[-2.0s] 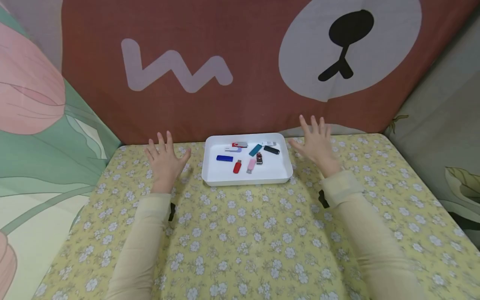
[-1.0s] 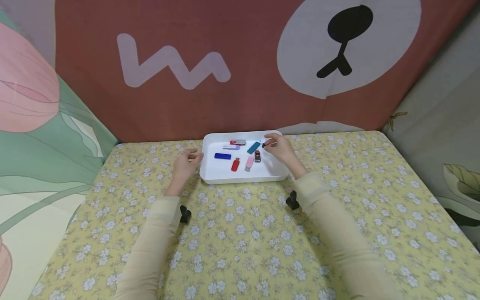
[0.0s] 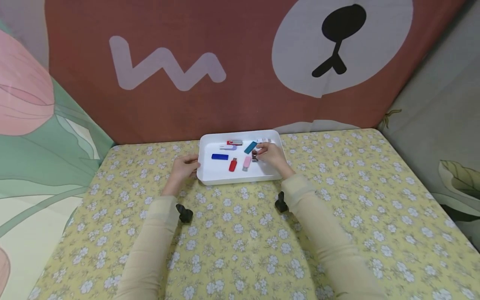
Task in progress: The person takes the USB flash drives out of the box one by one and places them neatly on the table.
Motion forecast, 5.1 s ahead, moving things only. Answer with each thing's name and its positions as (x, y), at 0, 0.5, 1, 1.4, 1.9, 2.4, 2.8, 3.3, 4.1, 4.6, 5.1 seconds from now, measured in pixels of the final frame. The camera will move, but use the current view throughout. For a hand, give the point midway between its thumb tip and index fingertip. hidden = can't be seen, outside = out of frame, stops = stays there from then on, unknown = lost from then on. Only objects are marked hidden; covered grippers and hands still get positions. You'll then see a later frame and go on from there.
dark red and silver USB drive: (254, 156) (254, 157) (254, 155) (255, 155) (256, 153) (254, 149) (257, 147) (267, 142) (288, 144) (289, 150) (288, 152)
right hand: (259, 152) (256, 153) (257, 154) (257, 154) (258, 149) (256, 143) (260, 141) (272, 137) (292, 141) (294, 146) (293, 148)

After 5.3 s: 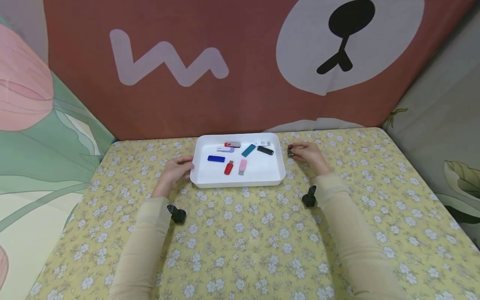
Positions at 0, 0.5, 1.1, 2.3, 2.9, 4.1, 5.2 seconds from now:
right hand: (294, 147) (293, 147) (296, 145) (251, 156) (250, 161) (244, 166) (247, 163)

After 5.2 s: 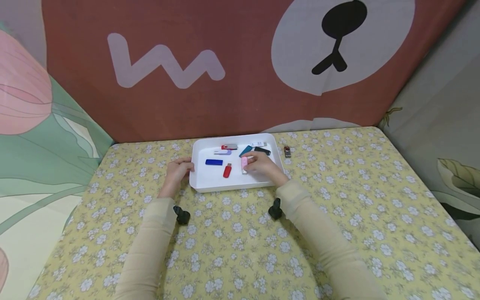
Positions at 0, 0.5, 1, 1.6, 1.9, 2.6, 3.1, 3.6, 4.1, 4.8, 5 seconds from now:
pink USB drive: (244, 165) (245, 164) (247, 163) (249, 159) (252, 155) (265, 145) (279, 142) (290, 144) (296, 147) stops
right hand: (245, 163) (247, 160) (247, 158) (251, 154) (253, 150) (268, 140) (283, 138) (295, 140) (299, 143) stops

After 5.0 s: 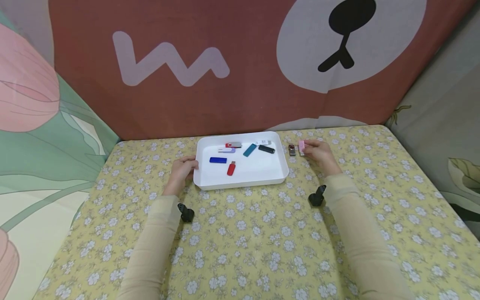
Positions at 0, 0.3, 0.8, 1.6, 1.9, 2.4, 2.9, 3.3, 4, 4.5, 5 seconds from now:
right hand: (306, 144) (306, 145) (306, 146) (306, 146) (307, 145) (297, 137) (270, 141) (252, 152) (238, 164) (234, 168) (232, 169)

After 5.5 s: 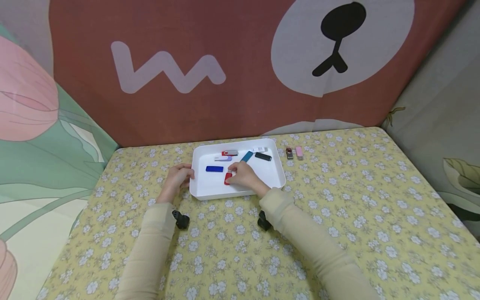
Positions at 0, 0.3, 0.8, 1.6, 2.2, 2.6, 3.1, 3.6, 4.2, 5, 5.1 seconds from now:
bright red USB drive: (228, 178) (228, 177) (230, 175) (232, 170) (240, 158) (251, 151) (265, 145) (278, 140) (287, 140) (296, 141) (297, 141)
right hand: (229, 175) (229, 175) (230, 174) (232, 166) (243, 154) (255, 146) (269, 140) (283, 136) (291, 134) (302, 135) (302, 136)

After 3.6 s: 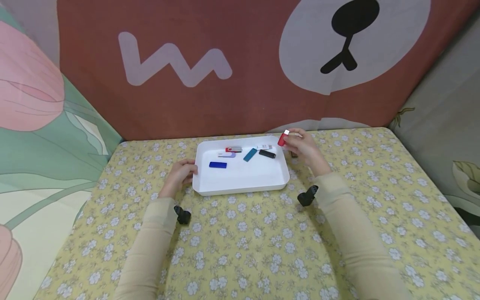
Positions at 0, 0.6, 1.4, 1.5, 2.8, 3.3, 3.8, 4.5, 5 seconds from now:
bright red USB drive: (283, 138) (292, 138) (302, 139) (302, 140) (310, 144) (313, 145) (314, 148) stops
right hand: (288, 134) (296, 132) (307, 133) (308, 134) (314, 138) (317, 140) (318, 143) stops

